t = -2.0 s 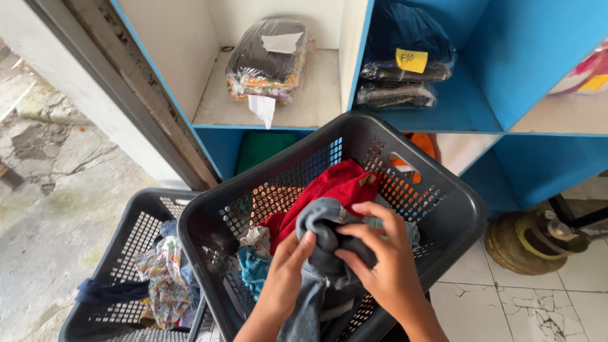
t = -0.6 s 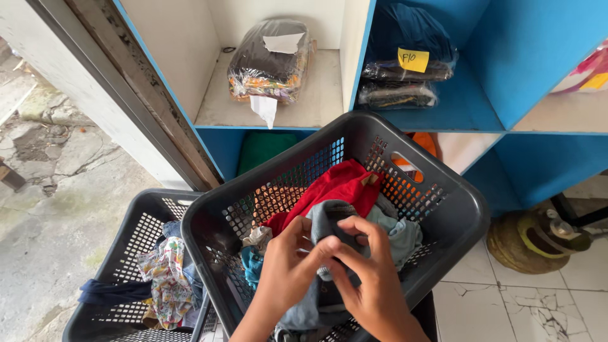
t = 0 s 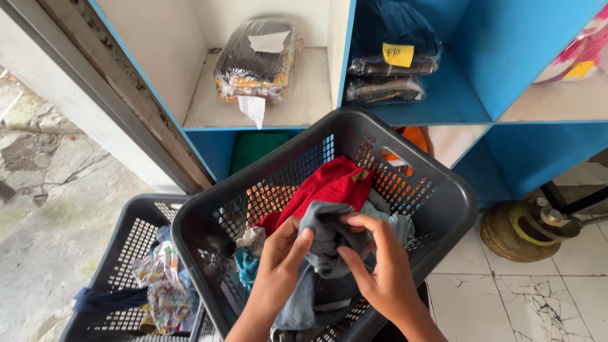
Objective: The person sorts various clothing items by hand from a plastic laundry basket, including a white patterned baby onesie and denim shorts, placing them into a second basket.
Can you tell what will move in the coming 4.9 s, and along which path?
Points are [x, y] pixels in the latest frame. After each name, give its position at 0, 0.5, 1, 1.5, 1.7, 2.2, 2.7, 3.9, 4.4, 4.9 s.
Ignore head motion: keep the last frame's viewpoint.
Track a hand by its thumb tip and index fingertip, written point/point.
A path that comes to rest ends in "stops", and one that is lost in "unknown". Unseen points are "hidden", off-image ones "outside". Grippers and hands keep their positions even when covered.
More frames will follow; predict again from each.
light blue denim jeans with red patch: [325, 255] [337, 256] [326, 254] [321, 257] [323, 257] [331, 257] [335, 250] [337, 252] [354, 246] [346, 237]
left hand: [309, 232]/[316, 239] [321, 244]/[311, 242] [333, 273]/[318, 267] [324, 237]/[312, 250] [316, 235]/[324, 246] [324, 232]/[310, 248] [335, 247]/[336, 251] [326, 290]/[323, 228] [323, 247]/[328, 229] [341, 267]/[355, 237]
right hand: [343, 250]/[353, 219] [389, 226]/[391, 215] [355, 247]/[356, 230] [340, 255]/[345, 244] [344, 246]/[342, 241] [368, 246]/[355, 236] [367, 235]/[362, 230] [354, 253]/[356, 244] [392, 258]/[401, 256] [383, 243]/[387, 236]

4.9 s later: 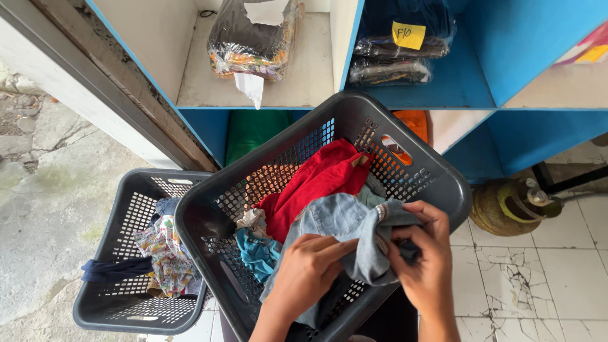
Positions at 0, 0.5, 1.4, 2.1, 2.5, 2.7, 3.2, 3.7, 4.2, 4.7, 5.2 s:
light blue denim jeans with red patch: [347, 237] [345, 242] [342, 238] [333, 223] [323, 240] [323, 238] [322, 233] [332, 232] [342, 250] [331, 242] [329, 241]
left hand: [340, 267]/[356, 240] [325, 244]/[334, 230] [330, 253]/[342, 242] [342, 242]/[329, 219] [296, 231]/[315, 229] [292, 227]/[310, 222] [338, 259]/[326, 217] [317, 260]/[321, 246] [311, 264]/[313, 245] [333, 248]/[329, 247] [316, 229]/[312, 221]
right hand: [383, 243]/[388, 238] [380, 260]/[388, 256] [372, 248]/[380, 241] [364, 229]/[373, 227] [347, 240]/[346, 215] [345, 235]/[350, 217] [343, 246]/[348, 232] [372, 244]/[382, 243] [403, 251]/[403, 257] [350, 262]/[358, 248] [357, 251]/[355, 233]

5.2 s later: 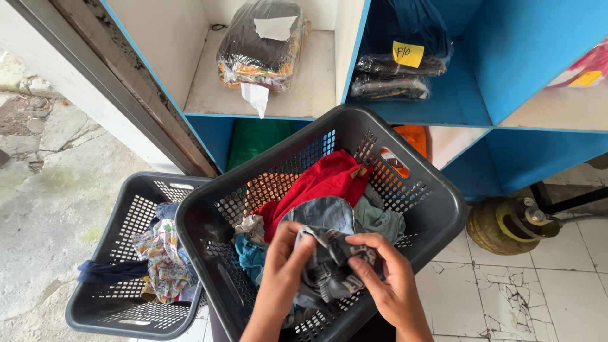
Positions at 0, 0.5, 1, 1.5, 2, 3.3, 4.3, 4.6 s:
light blue denim jeans with red patch: [325, 249] [319, 252] [313, 260] [353, 249] [409, 250] [344, 218] [315, 259] [316, 258]
left hand: [313, 237]/[309, 229] [299, 255]/[304, 242] [285, 244]/[289, 249] [315, 261]/[305, 236] [312, 279]/[304, 262] [277, 256]/[277, 240] [313, 251]/[295, 205] [311, 253]/[306, 252]
right hand: [352, 261]/[350, 242] [366, 250]/[351, 234] [340, 246]/[352, 231] [421, 237]/[421, 223] [544, 275]/[530, 277] [404, 185]/[394, 164] [330, 237]/[331, 226] [339, 229]/[344, 211]

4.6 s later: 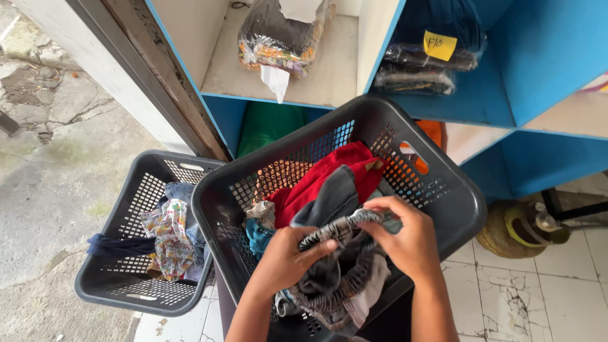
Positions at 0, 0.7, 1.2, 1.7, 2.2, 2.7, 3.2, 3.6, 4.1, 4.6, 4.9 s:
light blue denim jeans with red patch: [337, 249] [316, 239] [326, 235] [350, 234] [341, 216] [321, 211] [330, 216] [353, 228] [365, 213] [357, 212] [344, 224]
left hand: [332, 244]/[325, 243] [293, 217]/[301, 210] [282, 207]/[293, 205] [282, 205]/[306, 208] [319, 235]/[324, 230] [277, 219]/[296, 211] [285, 224]/[302, 230] [278, 209]/[291, 233] [328, 227]/[302, 215] [307, 247]/[312, 208] [285, 241]/[298, 203]
right hand: [363, 222]/[370, 203] [325, 251]/[339, 211] [365, 244]/[359, 238] [396, 253]/[385, 226] [375, 251]/[368, 226] [359, 262]/[374, 211] [339, 234]/[354, 222] [425, 240]/[398, 226] [414, 241]/[392, 219] [431, 220]/[405, 205] [397, 231]/[387, 226]

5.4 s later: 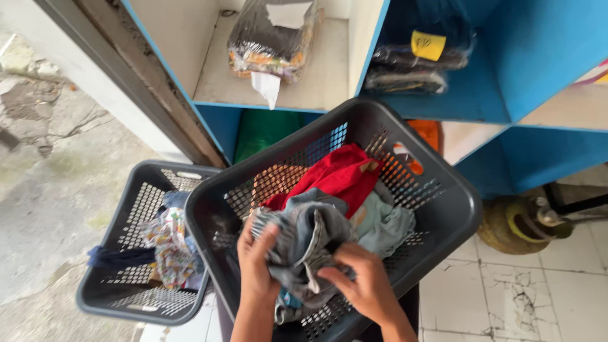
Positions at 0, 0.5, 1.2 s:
light blue denim jeans with red patch: [309, 242] [361, 226] [328, 220]
left hand: [274, 224]/[276, 213] [253, 213]/[258, 221] [282, 208]/[291, 204]
right hand: [319, 273]/[332, 266] [392, 247]/[401, 240] [325, 292]/[331, 276]

